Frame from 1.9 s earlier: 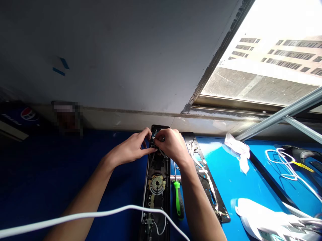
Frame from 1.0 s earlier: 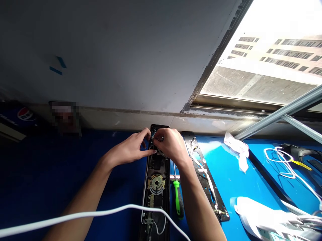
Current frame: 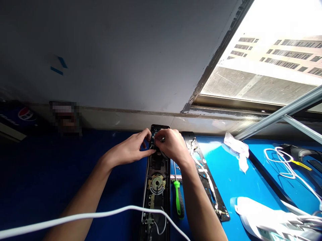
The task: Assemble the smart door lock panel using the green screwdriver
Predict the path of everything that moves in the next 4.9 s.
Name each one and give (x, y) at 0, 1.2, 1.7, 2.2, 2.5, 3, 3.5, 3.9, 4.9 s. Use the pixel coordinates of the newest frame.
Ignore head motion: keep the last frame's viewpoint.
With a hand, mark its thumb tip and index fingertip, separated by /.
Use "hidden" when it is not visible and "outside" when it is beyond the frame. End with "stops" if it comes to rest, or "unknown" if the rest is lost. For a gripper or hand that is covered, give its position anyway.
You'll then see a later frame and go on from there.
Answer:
left hand: (156, 151)/(151, 142) (157, 150)/(152, 141) (156, 149)/(151, 140) (154, 150)/(151, 140) (153, 150)/(151, 141) (155, 149)/(152, 141) (156, 157)/(154, 144) (158, 159)/(155, 147) (160, 159)/(153, 150)
right hand: (159, 141)/(154, 140) (158, 140)/(155, 140) (158, 140)/(155, 140) (158, 140)/(155, 140) (158, 140)/(155, 140) (157, 139)/(154, 140) (170, 157)/(166, 156) (166, 159)/(162, 156) (161, 151)/(159, 153)

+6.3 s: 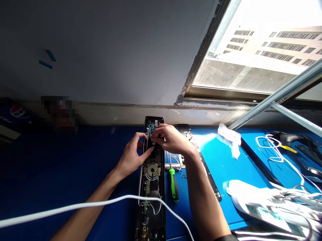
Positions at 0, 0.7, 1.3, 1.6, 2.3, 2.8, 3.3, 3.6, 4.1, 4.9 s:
green and black screwdriver: (173, 178) (173, 178) (173, 178) (173, 178) (175, 174) (198, 136) (186, 139) (184, 139) (203, 122) (190, 119)
left hand: (154, 148)/(147, 140) (153, 147)/(152, 144) (153, 147)/(154, 145) (153, 147)/(152, 143) (165, 152)/(169, 148) (175, 160)/(175, 161) (168, 153)/(172, 154) (168, 154)/(172, 153) (160, 151)/(163, 140) (155, 144)/(154, 143)
right hand: (154, 140)/(154, 142) (157, 143)/(154, 143) (160, 146)/(153, 147) (159, 145)/(154, 146) (173, 170)/(172, 164) (192, 136)/(196, 130) (184, 142)/(185, 139) (182, 141)/(183, 137) (197, 112)/(209, 113) (186, 108)/(202, 104)

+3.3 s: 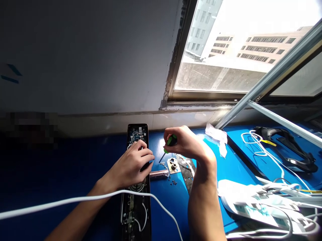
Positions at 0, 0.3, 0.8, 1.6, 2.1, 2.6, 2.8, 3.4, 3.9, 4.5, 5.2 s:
green and black screwdriver: (169, 145) (166, 145) (174, 127) (156, 126) (147, 128) (141, 124) (137, 120) (109, 123) (102, 129) (90, 137) (88, 138)
left hand: (152, 162)/(157, 162) (152, 163)/(157, 161) (141, 161)/(145, 149) (137, 154)/(137, 153) (134, 155)/(136, 156) (132, 153)/(133, 153) (132, 150)/(134, 150) (125, 156)/(124, 146) (130, 156)/(127, 147) (131, 156)/(130, 145) (130, 156)/(131, 144)
right hand: (167, 148)/(168, 145) (165, 147)/(166, 143) (171, 119)/(182, 119) (158, 117)/(172, 111) (149, 123)/(159, 116) (143, 127)/(154, 103) (142, 128)/(156, 93) (130, 130)/(135, 100) (122, 134)/(113, 113) (119, 135)/(108, 120) (121, 135)/(110, 120)

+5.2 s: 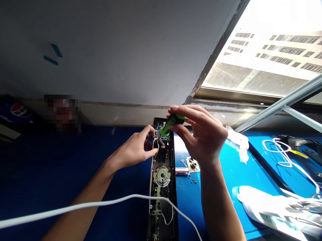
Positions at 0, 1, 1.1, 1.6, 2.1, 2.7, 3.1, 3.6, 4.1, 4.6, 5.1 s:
green and black screwdriver: (170, 125) (167, 125) (166, 125) (171, 125) (169, 122) (170, 124) (166, 124) (190, 121) (199, 135) (194, 136) (196, 135)
left hand: (158, 149)/(158, 137) (159, 149)/(159, 136) (158, 149)/(157, 138) (159, 149)/(157, 138) (160, 149)/(159, 136) (159, 149)/(156, 139) (158, 149)/(157, 140) (158, 151)/(156, 134) (187, 159)/(188, 158) (185, 161)/(186, 161) (183, 160)/(185, 159)
right hand: (171, 126)/(172, 109) (177, 123)/(161, 104) (169, 126)/(160, 110) (167, 124)/(167, 109) (170, 125)/(165, 103) (169, 127)/(165, 108) (166, 131)/(155, 108) (183, 128)/(192, 100) (196, 136)/(195, 123) (190, 137)/(191, 125) (192, 135)/(191, 124)

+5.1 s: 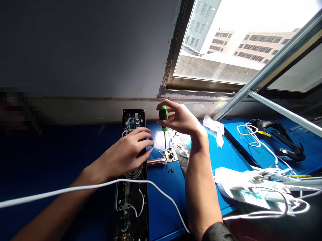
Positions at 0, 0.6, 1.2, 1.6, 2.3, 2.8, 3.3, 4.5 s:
green and black screwdriver: (164, 123) (175, 102) (172, 102) (171, 101) (166, 95) (155, 99) (146, 109) (129, 118)
left hand: (152, 149)/(155, 148) (153, 152)/(155, 143) (148, 147)/(143, 147) (146, 146)/(142, 145) (139, 138)/(135, 139) (139, 141)/(138, 136) (138, 146)/(144, 138) (131, 146)/(141, 141)
right hand: (160, 123)/(158, 113) (168, 92)/(179, 69) (165, 92)/(179, 66) (165, 89)/(181, 64) (166, 89)/(181, 56) (149, 104)/(163, 66) (142, 118)/(131, 79) (134, 125)/(112, 102)

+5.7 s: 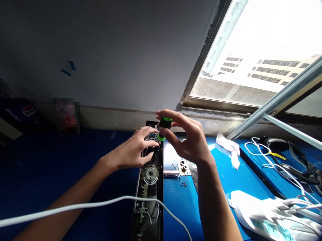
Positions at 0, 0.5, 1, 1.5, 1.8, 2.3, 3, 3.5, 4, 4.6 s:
green and black screwdriver: (164, 128) (167, 129) (167, 129) (171, 131) (167, 130) (171, 131) (170, 130) (170, 132) (171, 128) (170, 134)
left hand: (153, 153)/(159, 150) (157, 157)/(159, 130) (156, 160)/(159, 140) (158, 160)/(159, 140) stops
right hand: (163, 132)/(156, 115) (167, 132)/(161, 116) (168, 131)/(161, 114) (165, 135)/(165, 121) (167, 132)/(160, 115) (166, 131)/(166, 118) (171, 128)/(166, 114) (165, 134)/(164, 118) (170, 131)/(166, 115) (170, 137)/(161, 121)

